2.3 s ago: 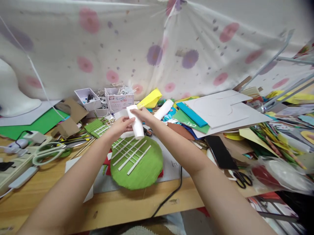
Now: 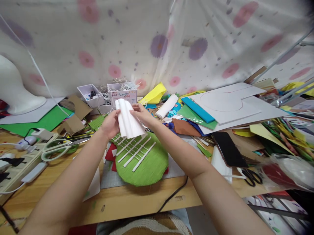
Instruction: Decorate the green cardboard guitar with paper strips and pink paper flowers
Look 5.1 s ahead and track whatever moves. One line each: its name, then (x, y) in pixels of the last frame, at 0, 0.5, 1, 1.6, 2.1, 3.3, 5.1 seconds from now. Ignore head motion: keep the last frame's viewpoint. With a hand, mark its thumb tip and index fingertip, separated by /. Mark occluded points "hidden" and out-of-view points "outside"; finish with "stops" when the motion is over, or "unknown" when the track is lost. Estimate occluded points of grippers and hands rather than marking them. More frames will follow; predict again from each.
white crepe paper roll: (129, 119) (126, 120) (131, 117) (128, 122) (127, 119) (122, 123) hidden
left hand: (123, 111)/(130, 109) (115, 115)/(123, 115) (109, 119)/(117, 117) (130, 115)/(128, 113) (114, 116)/(120, 115) (122, 107)/(129, 109) unknown
right hand: (129, 110)/(129, 108) (130, 112)/(131, 111) (151, 105)/(148, 103) (128, 116)/(130, 114) (136, 110)/(136, 106) (130, 112)/(130, 108) unknown

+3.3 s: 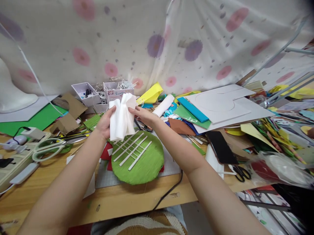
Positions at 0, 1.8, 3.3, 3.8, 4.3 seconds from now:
white crepe paper roll: (118, 121) hidden (158, 106) stops
brown and black brush pen: hidden (135, 121) (135, 121) (137, 118) (142, 108)

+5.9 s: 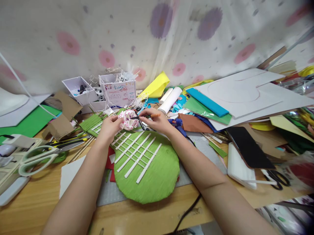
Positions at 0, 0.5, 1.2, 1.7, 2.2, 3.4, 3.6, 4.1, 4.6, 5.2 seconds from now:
pink and white paper flower: (128, 119) (128, 120) (127, 120) (127, 120) (126, 117) (137, 135) stops
brown and black brush pen: (145, 117) (143, 115) (143, 115) (144, 117) (150, 113) (145, 115) (153, 106) (145, 115) stops
right hand: (139, 118)/(138, 118) (139, 117)/(137, 117) (139, 119)/(136, 117) (139, 119)/(137, 118) (142, 113)/(138, 112) (140, 118)/(138, 113) (148, 104)/(143, 109) (139, 115)/(139, 123) stops

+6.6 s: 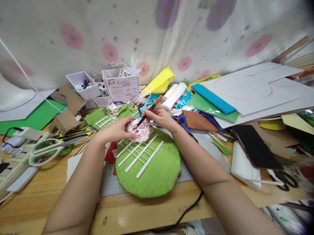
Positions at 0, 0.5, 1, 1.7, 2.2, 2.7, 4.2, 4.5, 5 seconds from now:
left hand: (140, 136)/(137, 119) (140, 135)/(137, 118) (140, 135)/(137, 119) (140, 135)/(137, 120) (140, 134)/(137, 120) (140, 134)/(137, 121) (134, 135)/(126, 125) (135, 136)/(129, 117) (136, 139)/(134, 122)

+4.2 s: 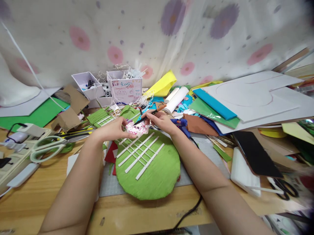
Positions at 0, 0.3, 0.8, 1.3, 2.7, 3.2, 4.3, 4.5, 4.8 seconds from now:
left hand: (136, 136)/(128, 126) (137, 137)/(131, 118) (137, 140)/(136, 123) (137, 141)/(135, 124) (137, 140)/(134, 124) (136, 140)/(131, 123) stops

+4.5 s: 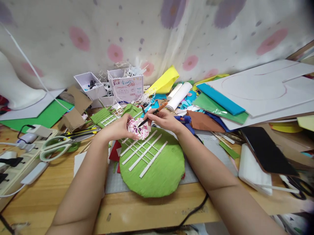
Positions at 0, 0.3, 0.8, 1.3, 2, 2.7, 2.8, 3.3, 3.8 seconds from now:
brown and black brush pen: (153, 114) (152, 115) (151, 115) (153, 113) (152, 120) (149, 111) (156, 106) (150, 114) (151, 113)
left hand: (139, 138)/(134, 121) (139, 138)/(133, 121) (140, 136)/(131, 123) (133, 141)/(128, 128) (140, 139)/(133, 127) (138, 126)/(133, 121) (137, 126)/(133, 121) (137, 143)/(140, 119) (137, 141)/(139, 120)
right hand: (146, 116)/(144, 120) (146, 116)/(143, 121) (145, 116)/(142, 120) (148, 111)/(146, 120) (141, 129)/(137, 114) (145, 116)/(142, 111) (148, 109)/(145, 111) (142, 119)/(141, 120) (143, 117)/(143, 120)

